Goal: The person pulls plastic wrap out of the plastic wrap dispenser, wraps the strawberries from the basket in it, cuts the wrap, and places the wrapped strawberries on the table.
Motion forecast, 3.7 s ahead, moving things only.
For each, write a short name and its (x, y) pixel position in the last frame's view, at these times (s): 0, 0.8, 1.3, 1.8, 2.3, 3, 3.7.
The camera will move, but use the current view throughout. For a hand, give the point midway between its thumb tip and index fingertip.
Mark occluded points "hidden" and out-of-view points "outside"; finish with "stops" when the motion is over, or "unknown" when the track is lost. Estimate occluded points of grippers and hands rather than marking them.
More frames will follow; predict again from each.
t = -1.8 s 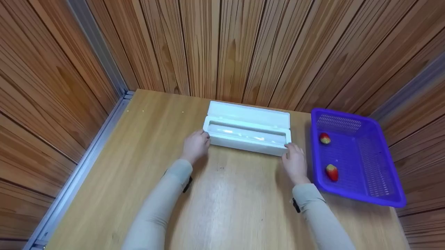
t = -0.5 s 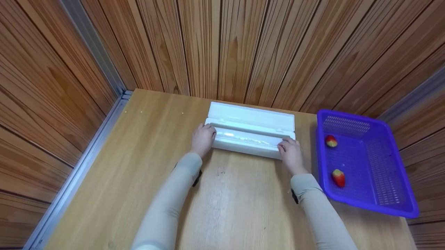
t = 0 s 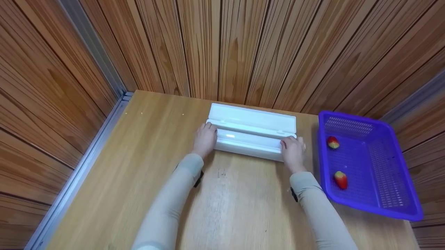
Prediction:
clear plastic wrap: (249, 140) (249, 139) (250, 138) (251, 136) (252, 132) (253, 128) (256, 126)
left hand: (220, 132) (222, 129) (224, 130) (223, 124) (223, 119) (222, 111) (220, 103)
right hand: (284, 142) (283, 141) (284, 139) (288, 133) (293, 128) (299, 121) (306, 114)

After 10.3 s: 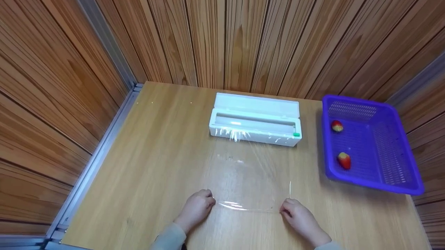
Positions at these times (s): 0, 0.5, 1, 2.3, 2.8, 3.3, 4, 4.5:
left hand: (218, 202) (216, 201) (215, 201) (216, 199) (230, 186) (222, 140) stops
right hand: (284, 213) (284, 214) (285, 217) (280, 215) (280, 215) (280, 215) (281, 215) (311, 187)

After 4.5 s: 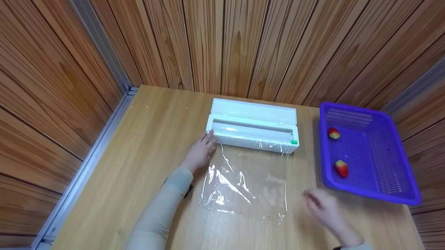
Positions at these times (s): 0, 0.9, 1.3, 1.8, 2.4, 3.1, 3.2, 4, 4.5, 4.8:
red and yellow strawberry: (341, 169) (337, 164) (336, 168) (336, 152) (297, 139) (257, 172) (254, 176) (244, 197) stops
right hand: (309, 197) (336, 162) (335, 168) (337, 149) (298, 136) (258, 170) (254, 174) (246, 196) stops

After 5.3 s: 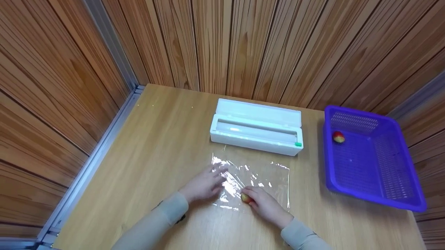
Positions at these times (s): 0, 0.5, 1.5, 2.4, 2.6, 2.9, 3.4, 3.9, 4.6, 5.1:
clear plastic wrap: (250, 179) (250, 179) (251, 171) (251, 170) stops
red and yellow strawberry: (247, 197) (246, 198) (248, 200) (248, 195) (248, 193) (249, 190) (250, 188) stops
left hand: (228, 182) (231, 201) (230, 192) (231, 186) (231, 184) (229, 181) (231, 171) (249, 188) (251, 186) (252, 184)
right hand: (248, 196) (248, 197) (247, 204) (251, 194) (251, 191) (254, 186) (255, 184) (255, 183) (271, 182) (270, 198)

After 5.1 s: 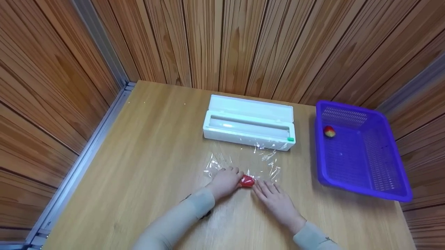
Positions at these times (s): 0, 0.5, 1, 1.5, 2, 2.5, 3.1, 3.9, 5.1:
red and yellow strawberry: (246, 181) (246, 181) (247, 181) (247, 180) (247, 179) (247, 179) (246, 178) (249, 173) (246, 166)
left hand: (245, 180) (245, 180) (244, 181) (246, 181) (247, 180) (246, 180) (247, 178) (229, 171) (227, 164)
right hand: (264, 193) (261, 187) (268, 178) (275, 178) (284, 180) (284, 174) (253, 180) (254, 173) (260, 170)

